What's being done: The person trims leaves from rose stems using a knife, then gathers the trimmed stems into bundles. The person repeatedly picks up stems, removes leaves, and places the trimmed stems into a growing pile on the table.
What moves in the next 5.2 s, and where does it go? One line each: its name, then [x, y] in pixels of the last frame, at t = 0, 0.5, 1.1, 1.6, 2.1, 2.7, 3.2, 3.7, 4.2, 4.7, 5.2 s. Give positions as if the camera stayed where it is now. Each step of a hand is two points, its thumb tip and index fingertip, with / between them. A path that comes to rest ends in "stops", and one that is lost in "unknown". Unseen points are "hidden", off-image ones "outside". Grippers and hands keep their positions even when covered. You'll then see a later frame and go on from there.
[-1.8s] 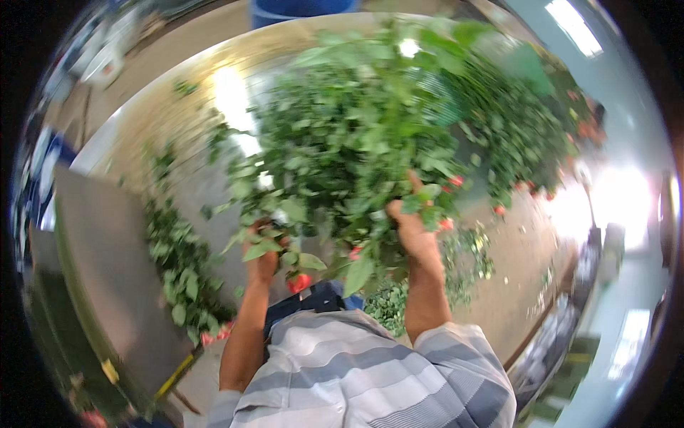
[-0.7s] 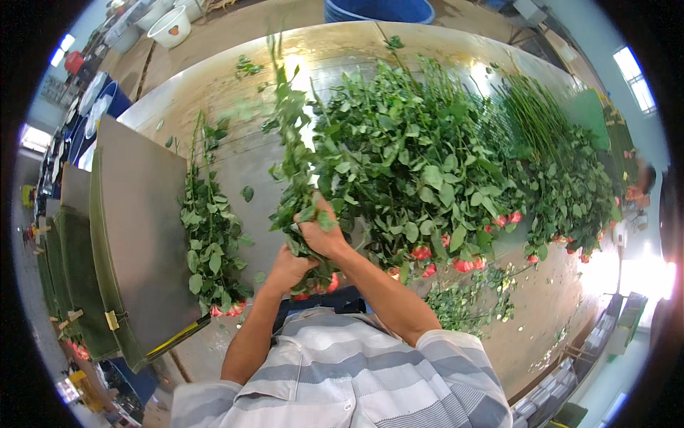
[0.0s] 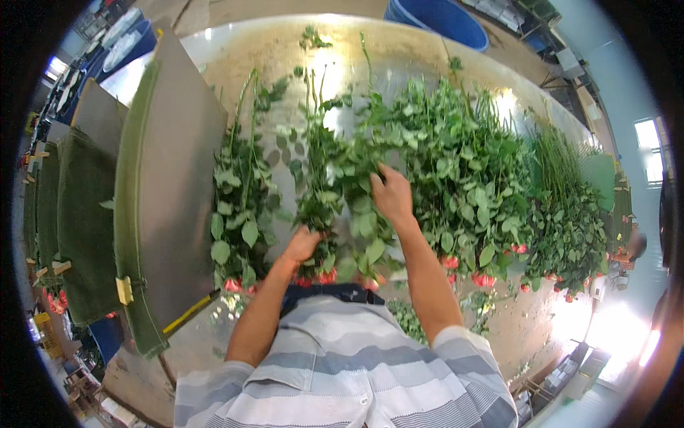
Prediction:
bunch of pink roses: [320, 187] [324, 192] [319, 194] [323, 183] [316, 188] [323, 190] [325, 186] [328, 187] [333, 186] [328, 190] [321, 189]
leafy pink rose stem: [370, 177] [352, 182] hidden hidden hidden hidden hidden hidden hidden hidden hidden
leafy pink rose stem: hidden hidden hidden hidden [394, 179] [349, 184] [346, 185] [347, 180] hidden hidden hidden
leafy rose stem: hidden hidden hidden hidden hidden hidden hidden hidden hidden [404, 188] [380, 194]
left hand: [324, 234]/[326, 228] [327, 249]/[322, 244] [328, 242]/[316, 229] [330, 236]/[319, 232] [326, 236]/[325, 233] [331, 238]/[325, 228] [325, 239]/[323, 231] [326, 235]/[324, 228] [339, 241]/[337, 241] [336, 236]/[327, 241] [331, 237]/[318, 244]
right hand: [375, 175]/[381, 160] [347, 185]/[355, 176] [340, 129]/[351, 118] [412, 181]/[425, 167] [387, 196]/[396, 182] [346, 210]/[349, 194] [337, 211]/[339, 204] [340, 213]/[338, 208] [342, 214]/[341, 209] [396, 211]/[407, 206] [376, 209]/[383, 200]

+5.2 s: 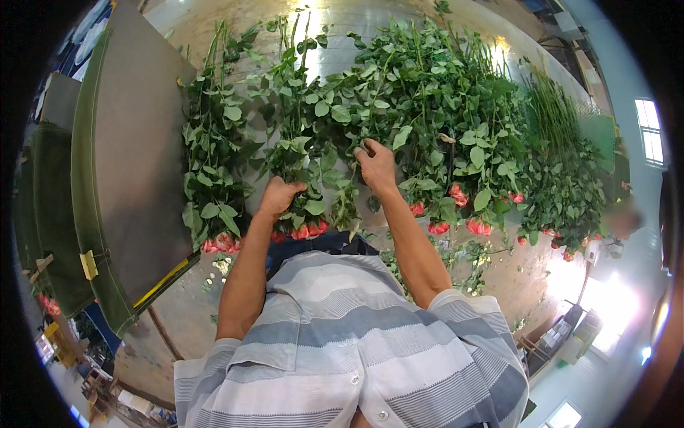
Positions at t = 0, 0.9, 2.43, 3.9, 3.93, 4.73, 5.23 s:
leafy pink rose stem: hidden hidden [496, 147] [332, 115] [333, 114] hidden hidden
leafy pink rose stem: hidden [424, 123] [391, 103] stops
left hand: [309, 183]/[296, 193] [294, 187]/[294, 189] [295, 193]/[300, 186] [303, 192]/[303, 188] [305, 191]/[304, 187] [285, 196]/[292, 187] [281, 197]/[285, 189]
right hand: [356, 150]/[364, 140] [419, 150]/[430, 142] [495, 154]/[498, 153] [331, 131]/[328, 135] [332, 131]/[330, 135] [448, 151]/[453, 134] [532, 154]/[539, 153]

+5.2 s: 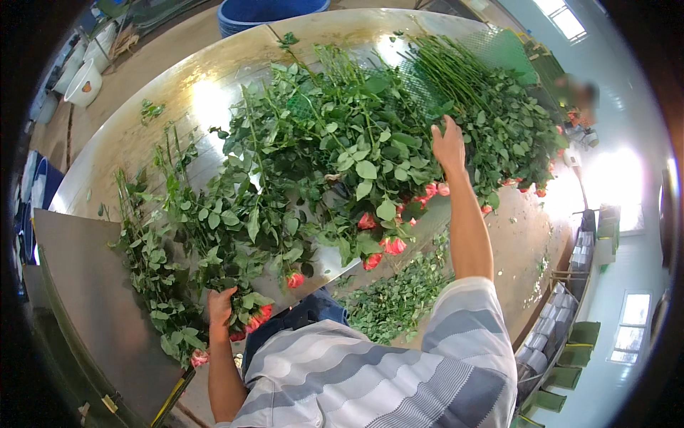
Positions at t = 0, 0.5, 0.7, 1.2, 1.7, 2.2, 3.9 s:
leafy pink rose stem: hidden [395, 122] [381, 121] [343, 169] hidden hidden hidden
leafy pink rose stem: [260, 182] [260, 182] [260, 182] [260, 182] [230, 216] [234, 213] hidden
left hand: [234, 298]/[236, 288] [238, 291]/[238, 287] [244, 293]/[242, 288] [246, 287]/[245, 284] [246, 284]/[245, 275] [240, 289]/[243, 286] [239, 288]/[240, 287]
right hand: [437, 130]/[446, 122] [395, 148]/[402, 146] [382, 143]/[391, 132] [342, 164]/[341, 160] [240, 237]/[246, 228] [236, 229]/[235, 228] [242, 248]/[240, 239]

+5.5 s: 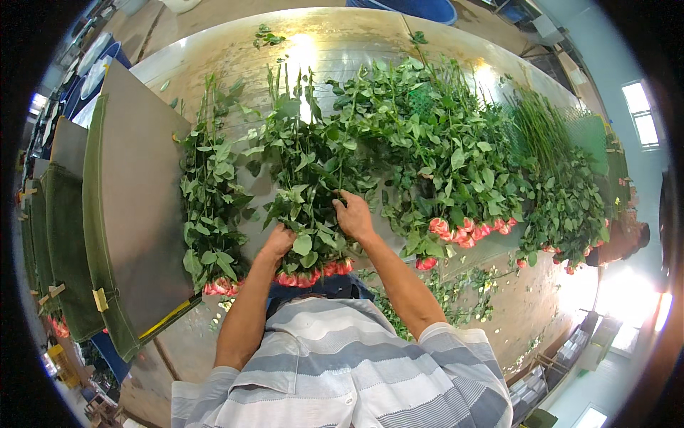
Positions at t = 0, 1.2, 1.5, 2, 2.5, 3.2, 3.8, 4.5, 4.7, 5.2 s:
bunch of pink roses: [305, 182] [305, 181] [310, 178] [313, 178] [309, 179] [310, 182] [321, 181] [310, 179] stops
leafy pink rose stem: hidden hidden [409, 178] [396, 180] [348, 174] [363, 168] [213, 225] hidden hidden hidden
leafy pink rose stem: hidden hidden hidden hidden hidden hidden hidden [455, 143] [460, 156] [428, 171]
left hand: [295, 237]/[299, 231] [297, 235]/[301, 232] [303, 233]/[308, 229] [302, 226]/[304, 222] [302, 230]/[306, 228] [310, 232]/[316, 226] [307, 230]/[314, 228] [301, 226]/[306, 221] stops
right hand: [339, 202]/[342, 193] [357, 181]/[359, 172] [365, 190]/[371, 179] [394, 187]/[400, 179] [339, 180]/[339, 173] [368, 191]/[370, 194] [250, 200]/[260, 181] [456, 163]/[459, 159] [462, 161]/[460, 149] [422, 186]/[422, 179]

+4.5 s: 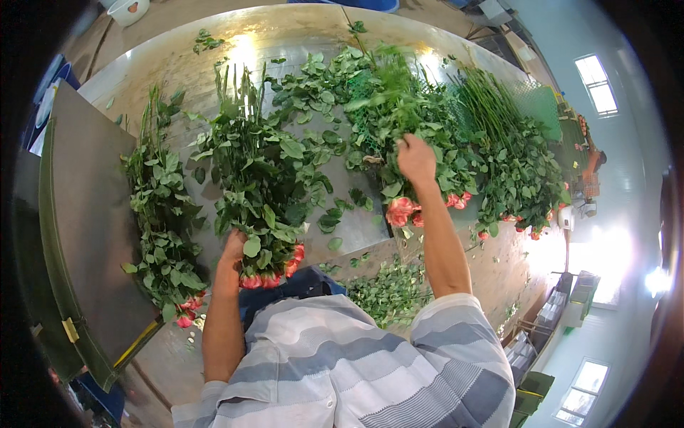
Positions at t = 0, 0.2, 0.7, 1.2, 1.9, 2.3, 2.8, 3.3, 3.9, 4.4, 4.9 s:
bunch of pink roses: [254, 180] [253, 179] [255, 176] [253, 177] [281, 163] [275, 166] [247, 181] [245, 183] [249, 163] [246, 177] [246, 179]
leafy pink rose stem: [398, 123] [404, 135] [372, 154] [302, 153] [37, 190] hidden hidden hidden hidden hidden hidden
leafy pink rose stem: hidden hidden hidden hidden hidden hidden [378, 139] [389, 129] [396, 110] [379, 127] [316, 141]
left hand: [252, 228]/[256, 223] [252, 228]/[257, 223] [250, 228]/[256, 223] [263, 236]/[266, 231] [291, 207]/[295, 205] [286, 225]/[289, 222] [241, 235]/[246, 229] [248, 205]/[250, 200] [270, 173]/[271, 168] [241, 217]/[243, 209] [250, 232]/[251, 220]
right hand: [400, 143]/[404, 139] [406, 139]/[403, 129] [368, 170]/[367, 163] [310, 175]/[314, 173] unknown

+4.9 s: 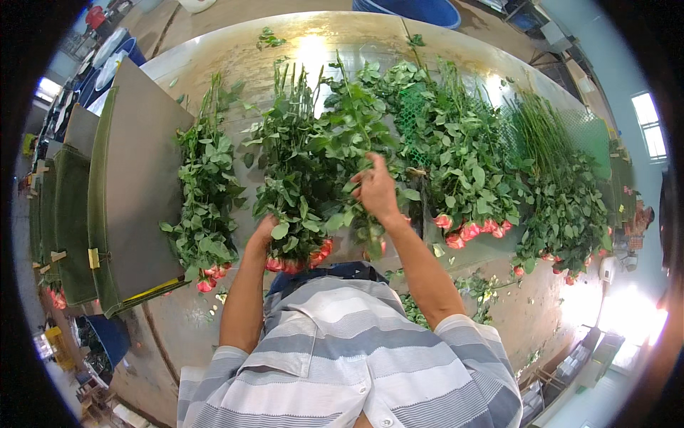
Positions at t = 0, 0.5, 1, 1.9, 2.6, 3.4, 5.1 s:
bunch of pink roses: [293, 171] [296, 167] [296, 172] [337, 165] [300, 172] [311, 168] [319, 175]
leafy pink rose stem: [361, 144] [335, 161] [359, 141] [69, 211] hidden hidden hidden
leafy pink rose stem: hidden hidden hidden [395, 176] [354, 158] hidden hidden
left hand: [288, 221]/[291, 211] [290, 219]/[294, 209] [290, 218]/[294, 213] [328, 212]/[332, 209] [296, 227]/[300, 220] [304, 222]/[306, 217] [325, 228]/[327, 224]
right hand: [367, 173]/[367, 157] [332, 182]/[334, 169] [363, 163]/[356, 154] [56, 190]/[68, 170] [357, 193]/[361, 190] [322, 221]/[323, 219] [344, 199]/[337, 196]

